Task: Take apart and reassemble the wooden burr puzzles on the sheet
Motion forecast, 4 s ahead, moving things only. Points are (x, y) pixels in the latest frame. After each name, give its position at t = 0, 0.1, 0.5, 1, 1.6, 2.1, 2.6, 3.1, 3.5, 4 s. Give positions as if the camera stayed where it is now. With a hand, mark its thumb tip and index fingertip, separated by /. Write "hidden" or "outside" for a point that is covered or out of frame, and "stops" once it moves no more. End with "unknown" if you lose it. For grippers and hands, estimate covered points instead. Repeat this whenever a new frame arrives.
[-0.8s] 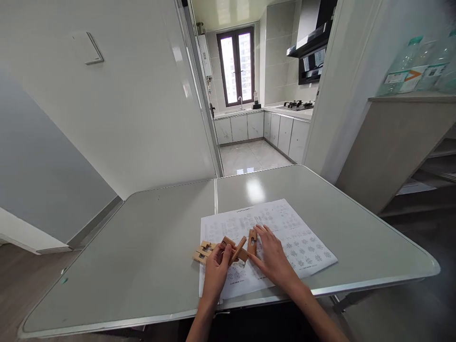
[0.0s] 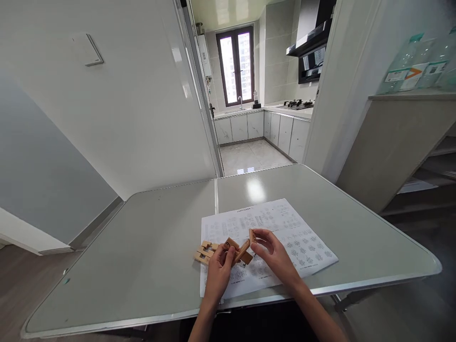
partly assembled wooden burr puzzle: (240, 251) (239, 252) (238, 250) (237, 250) (237, 250) (242, 252) (245, 252) (245, 254) (244, 262) (244, 263)
notched wooden puzzle piece: (252, 238) (249, 240) (248, 242) (247, 242) (241, 249) (239, 247) (241, 244) (244, 244) (243, 251) (242, 250)
left hand: (235, 247)/(238, 252) (235, 247)/(239, 251) (233, 245)/(236, 249) (232, 246)/(235, 248) (234, 246)/(237, 243) (236, 248)/(238, 234) (238, 252)/(233, 232) (256, 273)/(235, 232) (257, 277)/(240, 235) (259, 278)/(241, 240)
right hand: (252, 244)/(254, 233) (250, 246)/(252, 233) (248, 250)/(249, 234) (247, 252)/(248, 234) (239, 264)/(242, 241) (239, 269)/(242, 243) (243, 261)/(245, 242) (249, 251)/(245, 244) (250, 257)/(243, 250) (250, 257)/(244, 252)

